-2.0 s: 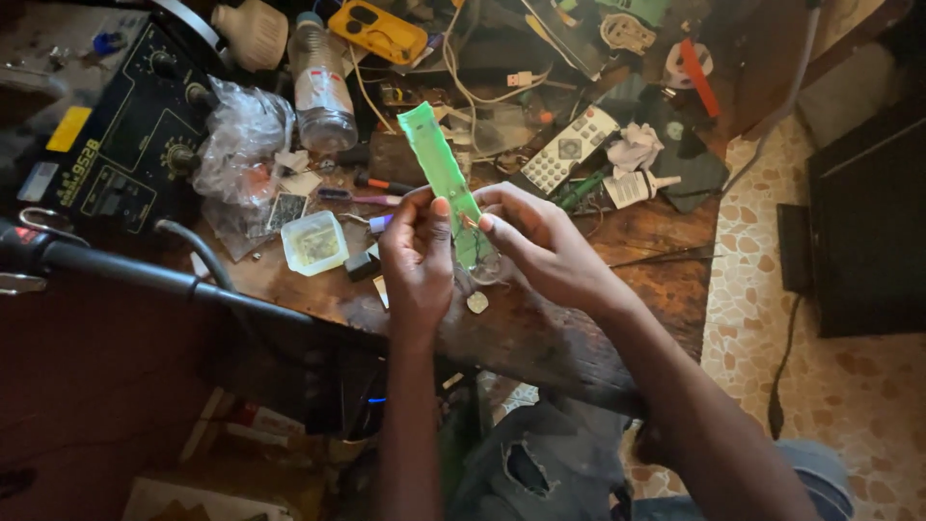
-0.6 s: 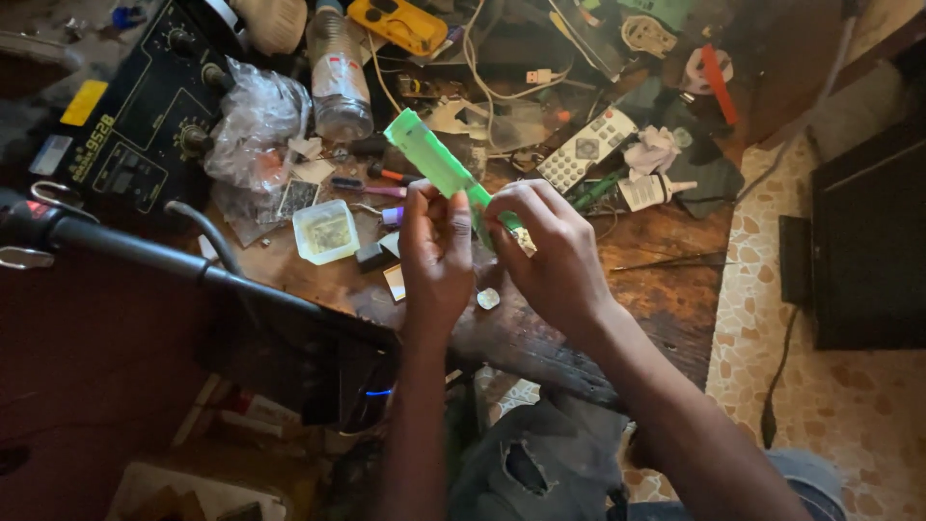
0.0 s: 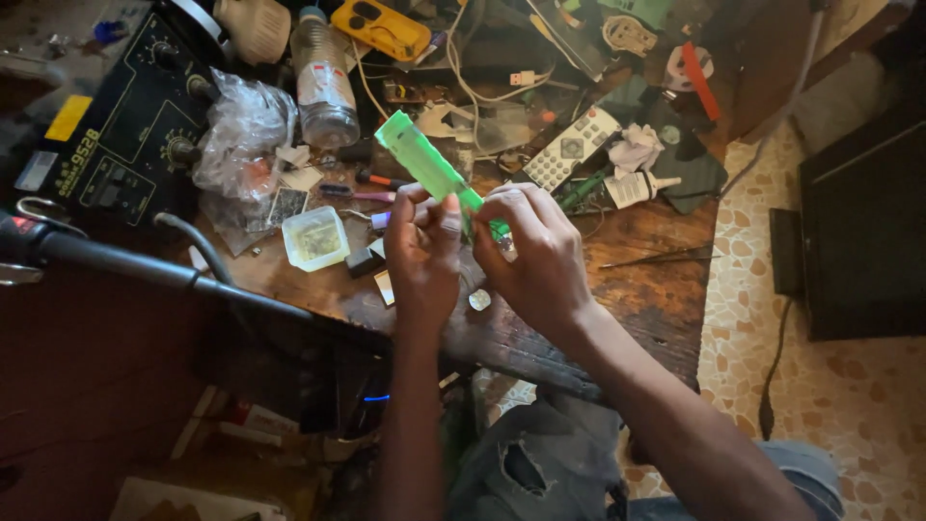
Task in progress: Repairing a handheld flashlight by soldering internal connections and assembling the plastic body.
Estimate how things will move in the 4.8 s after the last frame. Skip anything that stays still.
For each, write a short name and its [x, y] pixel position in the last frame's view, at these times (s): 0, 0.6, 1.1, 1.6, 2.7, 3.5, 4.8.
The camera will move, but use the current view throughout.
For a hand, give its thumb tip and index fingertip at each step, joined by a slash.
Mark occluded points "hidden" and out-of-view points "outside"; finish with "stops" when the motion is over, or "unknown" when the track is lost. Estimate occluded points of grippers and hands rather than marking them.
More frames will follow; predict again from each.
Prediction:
left hand: [454, 201]/[450, 189] [456, 201]/[438, 187] [469, 203]/[454, 187] [464, 203]/[451, 196] [451, 199]/[434, 189] [464, 209]/[443, 196] [491, 220]/[466, 202]
right hand: [478, 220]/[482, 222] [477, 218]/[479, 215] [485, 225]/[490, 225] [478, 216]/[486, 220] [483, 213]/[488, 210] [481, 208]/[486, 210] [490, 213]/[500, 220]

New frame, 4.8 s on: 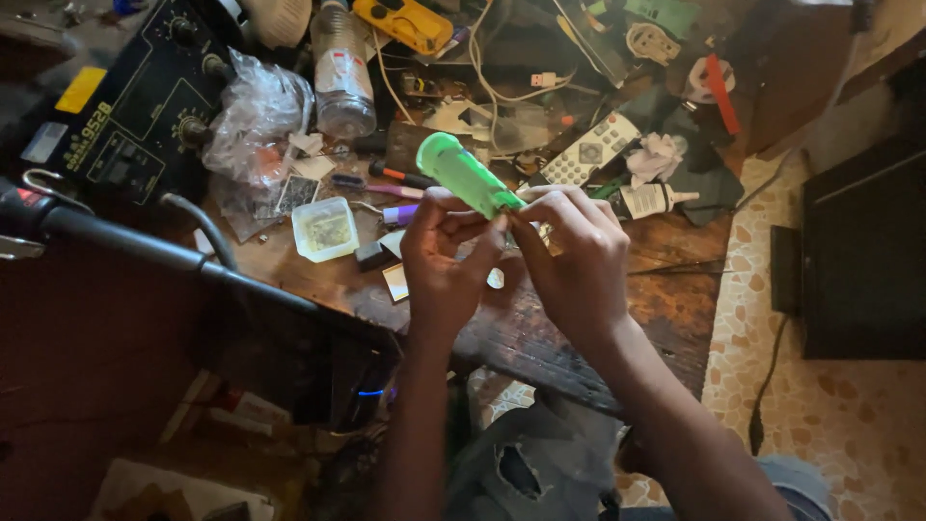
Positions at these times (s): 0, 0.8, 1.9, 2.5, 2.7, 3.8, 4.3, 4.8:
green plastic flashlight body: [470, 179] [462, 174] [459, 176] [462, 175] [461, 175] [457, 179] [459, 174] [451, 195]
left hand: [506, 222]/[483, 202] [493, 213]/[472, 197] [490, 214]/[471, 199] [493, 214]/[475, 198] [491, 213]/[475, 198] [486, 215]/[465, 208] [483, 213]/[467, 209] [459, 212]/[475, 163]
right hand: [508, 214]/[519, 222] [496, 225]/[489, 200] [507, 219]/[491, 212] [516, 218]/[492, 213] [514, 226]/[488, 209] [512, 219]/[511, 218] [516, 213]/[518, 203] [502, 225]/[508, 193]

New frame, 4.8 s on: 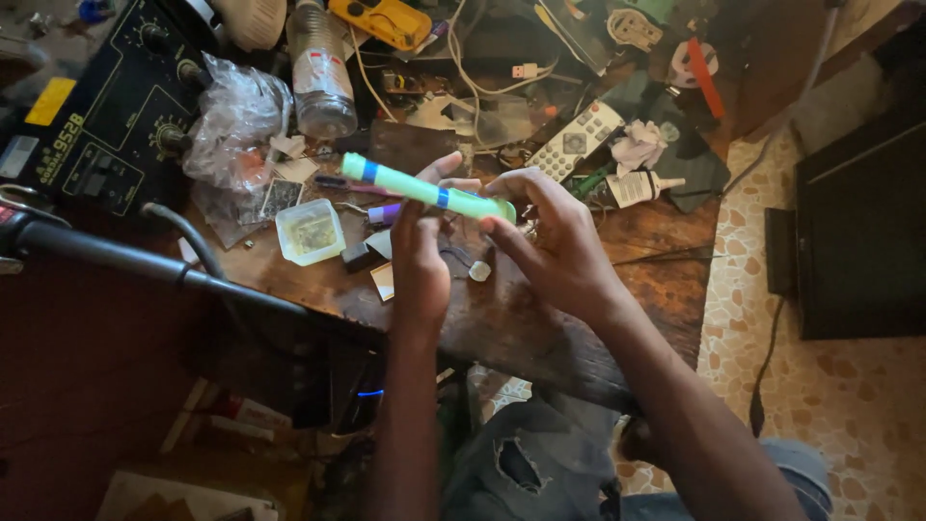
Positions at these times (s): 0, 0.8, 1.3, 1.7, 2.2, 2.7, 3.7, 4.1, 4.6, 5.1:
green plastic flashlight body: [430, 191] [471, 136] [435, 203] [433, 206] [451, 205] [453, 207] [455, 208] [463, 212] stops
left hand: [439, 208]/[453, 157] [415, 201]/[427, 192] [409, 200]/[452, 171] [435, 197]/[457, 185] [463, 202]/[474, 183] [467, 205]/[476, 188] [470, 209]/[477, 190] [479, 214]/[486, 191] stops
right hand: [482, 219]/[487, 187] [538, 181]/[530, 155] [488, 217]/[510, 171] [489, 213]/[489, 177] [505, 211]/[497, 187] [503, 214]/[503, 191] [500, 215]/[506, 194] [503, 217]/[508, 192] [512, 217]/[512, 191] [518, 219]/[514, 191]

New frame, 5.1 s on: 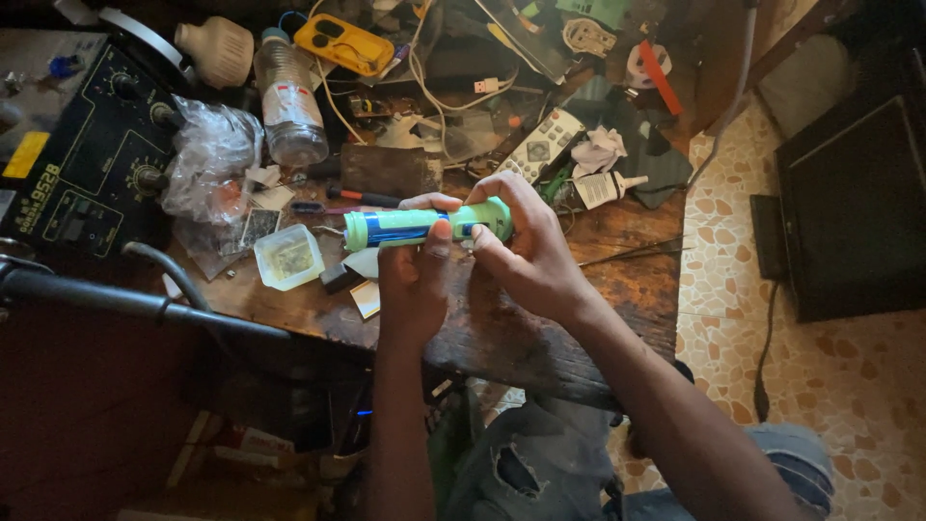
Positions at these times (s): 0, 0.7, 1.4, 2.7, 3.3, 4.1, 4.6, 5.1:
green plastic flashlight body: [428, 227] [420, 224] [409, 227] [415, 226] [412, 226] [413, 227] [408, 226] [376, 227]
left hand: [441, 229]/[448, 205] [426, 224]/[441, 204] [412, 218]/[431, 206] [423, 222]/[436, 207] [426, 225]/[436, 209] [428, 225]/[438, 214] [417, 221]/[431, 210] [367, 216]/[375, 206]
right hand: [477, 229]/[471, 203] [464, 226]/[458, 204] [457, 227]/[443, 202] [461, 224]/[442, 203] [454, 229]/[442, 210] [451, 232]/[442, 213] [488, 193]/[467, 193] [540, 161]/[506, 174]

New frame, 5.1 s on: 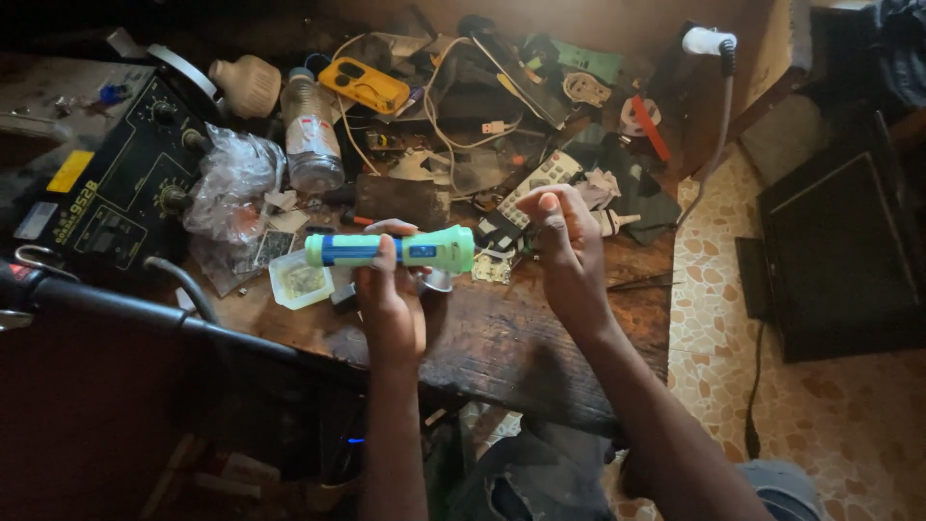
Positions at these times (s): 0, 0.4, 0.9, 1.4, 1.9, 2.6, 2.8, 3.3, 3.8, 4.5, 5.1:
green plastic flashlight body: [391, 250] [382, 251] [387, 256] [392, 260] [390, 258] [387, 256] [387, 257] [387, 252] [430, 236] [442, 251] [438, 267]
thin solder wire: hidden [510, 282] [475, 263] [478, 242] [475, 246] [480, 244] [480, 247] [478, 246] [519, 229] [529, 233] [511, 240]
left hand: [383, 240]/[390, 231] [370, 241]/[379, 233] [384, 242]/[381, 233] [387, 243]/[381, 237] [388, 243]/[378, 236] [383, 239]/[381, 234] [381, 240]/[379, 235] [387, 237]/[387, 233] [430, 236]/[386, 220] [455, 244]/[455, 300] [478, 253]/[476, 243]
right hand: [546, 196]/[514, 207] [507, 215]/[486, 218] [473, 246]/[464, 254] [479, 239]/[469, 244] [473, 246]/[467, 244] [473, 259]/[473, 243] [473, 258]/[476, 246] [473, 251]/[469, 240] [509, 234]/[502, 221] [511, 246]/[501, 226] [494, 256]/[490, 234]

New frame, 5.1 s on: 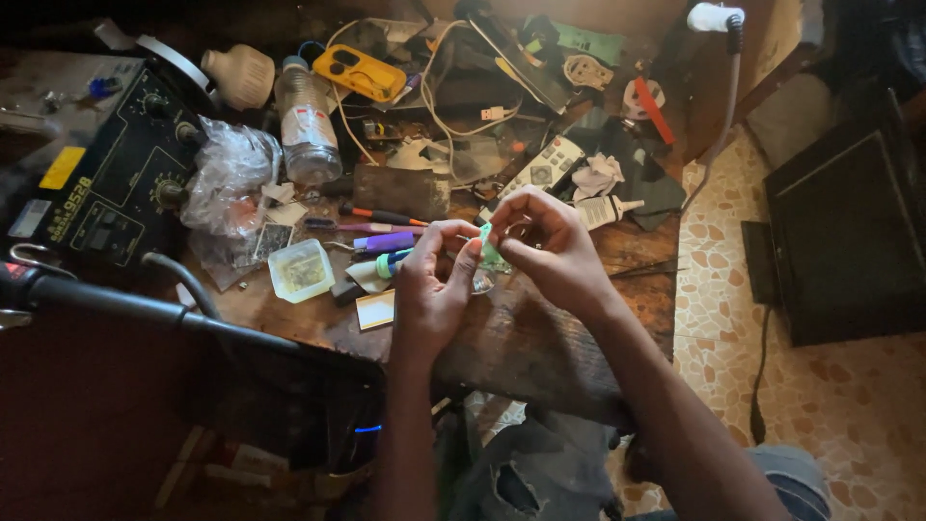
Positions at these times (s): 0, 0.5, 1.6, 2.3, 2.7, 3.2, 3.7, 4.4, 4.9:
left hand: [479, 241]/[476, 231] [484, 241]/[487, 239] stops
right hand: [495, 244]/[491, 222] [510, 247]/[487, 227] [488, 249]/[485, 236] [517, 256]/[493, 211] [505, 241]/[490, 218] [497, 250]/[488, 221] [495, 244]/[489, 231] [504, 252]/[490, 214] [497, 255]/[487, 219]

